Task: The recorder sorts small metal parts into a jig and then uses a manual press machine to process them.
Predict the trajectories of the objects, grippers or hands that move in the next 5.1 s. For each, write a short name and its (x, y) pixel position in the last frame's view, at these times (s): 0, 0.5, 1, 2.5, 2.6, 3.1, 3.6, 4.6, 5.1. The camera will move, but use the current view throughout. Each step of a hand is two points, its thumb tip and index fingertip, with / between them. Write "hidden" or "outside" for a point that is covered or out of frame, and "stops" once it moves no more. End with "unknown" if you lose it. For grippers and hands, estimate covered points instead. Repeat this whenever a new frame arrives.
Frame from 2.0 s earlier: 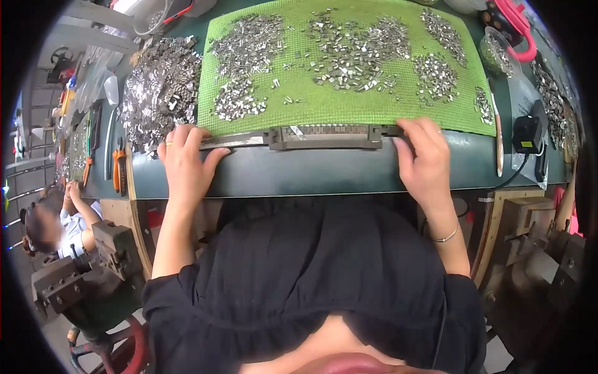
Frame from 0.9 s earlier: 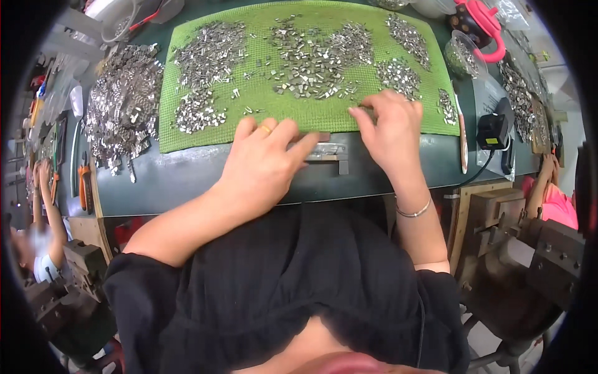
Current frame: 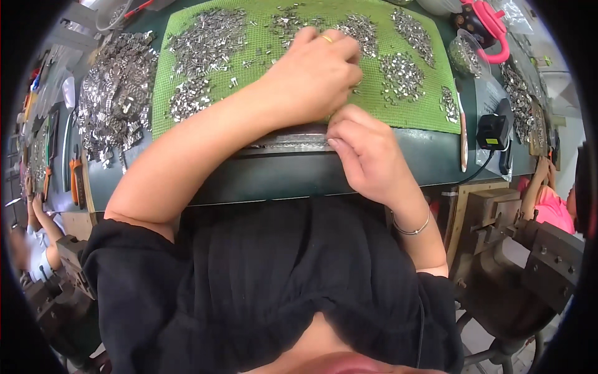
left hand: (341, 88)/(342, 82) (309, 146)/(310, 139) (304, 146)/(309, 141) (306, 140)/(306, 134) (307, 142)/(308, 138) (303, 143)/(305, 140) (298, 142)/(302, 140) (228, 85)/(229, 75) (241, 104)/(240, 98)
right hand: (335, 142)/(336, 141) (332, 169)/(329, 140) (326, 170)/(335, 131) (425, 52)/(423, 47) (433, 46)/(434, 43) (364, 114)/(360, 110) (368, 110)/(359, 107) (337, 146)/(338, 142) (277, 107)/(287, 102)

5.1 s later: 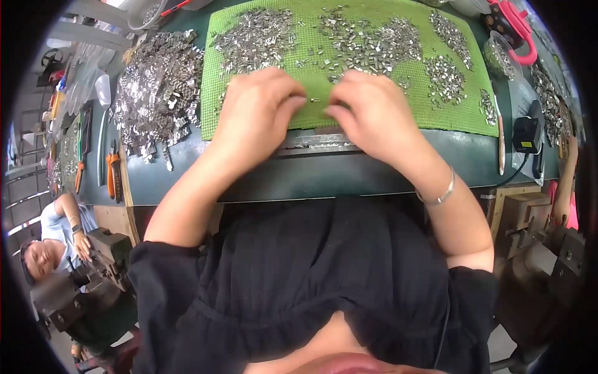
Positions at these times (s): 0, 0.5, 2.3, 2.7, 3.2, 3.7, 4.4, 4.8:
left hand: (296, 102)/(294, 97) (309, 147)/(310, 142) (314, 146)/(316, 139) (280, 68)/(282, 59) (322, 147)/(317, 141) (323, 141)/(322, 139) (297, 57)/(305, 49) (312, 87)/(312, 81)
right hand: (331, 106)/(341, 102) (318, 102)/(327, 106) (302, 64)/(301, 63) (331, 88)/(320, 86) (329, 98)/(342, 102) (329, 99)/(343, 102) (353, 134)/(357, 135) (348, 146)/(354, 143)

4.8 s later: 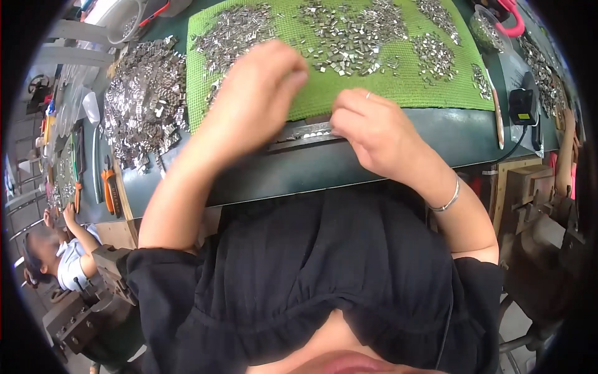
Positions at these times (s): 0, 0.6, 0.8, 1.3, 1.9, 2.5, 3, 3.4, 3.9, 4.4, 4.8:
long dark metal jig: (320, 134) (320, 134) (320, 134) (320, 134) (320, 134) (320, 134) (320, 131) (356, 138) (528, 203) (532, 198) (533, 194)
left hand: (296, 77)/(295, 71) (317, 138)/(321, 132) (318, 140)/(320, 132) (314, 135)/(318, 129) (302, 158)/(318, 120) (302, 152)/(303, 107) (276, 153)/(269, 122) (291, 153)/(292, 128) (529, 171)/(539, 165) (509, 234)/(536, 173) (511, 207)/(534, 182)
right hand: (341, 133)/(346, 129) (306, 62)/(305, 54) (293, 56)/(304, 53) (329, 85)/(326, 86) (316, 78)/(323, 81) (341, 126)/(341, 126) (368, 156)/(372, 96) (406, 171)/(408, 130) (510, 236)/(521, 232) unknown

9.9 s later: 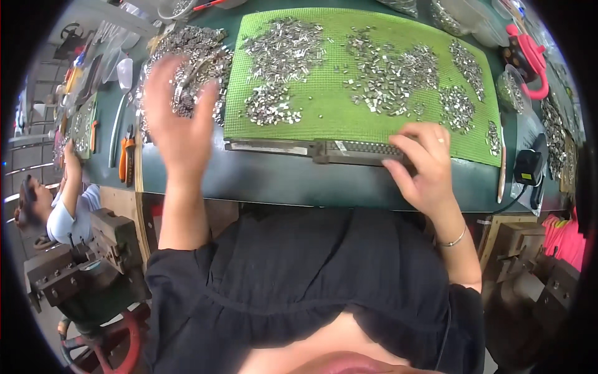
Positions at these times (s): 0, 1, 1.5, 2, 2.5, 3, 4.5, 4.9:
left hand: (221, 86)/(208, 64) (312, 121)/(314, 116) (310, 120)/(314, 116) (335, 137)/(337, 130) (335, 156)/(344, 149) (283, 122)/(275, 61) (311, 117)/(307, 108) (309, 120)/(305, 113)
right hand: (384, 163)/(393, 140) (368, 123)/(358, 123) (355, 120)/(356, 122) (363, 126)/(358, 125) (373, 152)/(372, 148) (376, 154)/(373, 148) (346, 108)/(340, 108) (363, 116)/(358, 116)

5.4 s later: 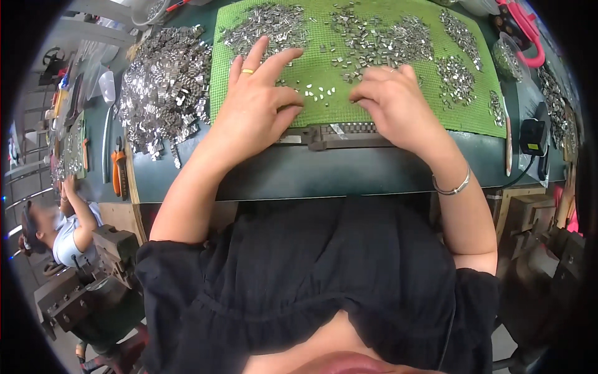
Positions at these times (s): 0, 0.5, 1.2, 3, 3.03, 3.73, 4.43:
left hand: (293, 106)/(296, 98) (293, 104)/(297, 98) (343, 138)/(345, 130) (312, 103)/(313, 98) (312, 103)/(313, 98) (341, 124)/(346, 112) (329, 101)/(331, 95)
right hand: (365, 100)/(357, 102) (363, 101)/(355, 101) (368, 134)/(367, 129) (386, 112)/(385, 107) (391, 116)/(393, 111) (379, 131)/(381, 126) (403, 137)/(406, 125)

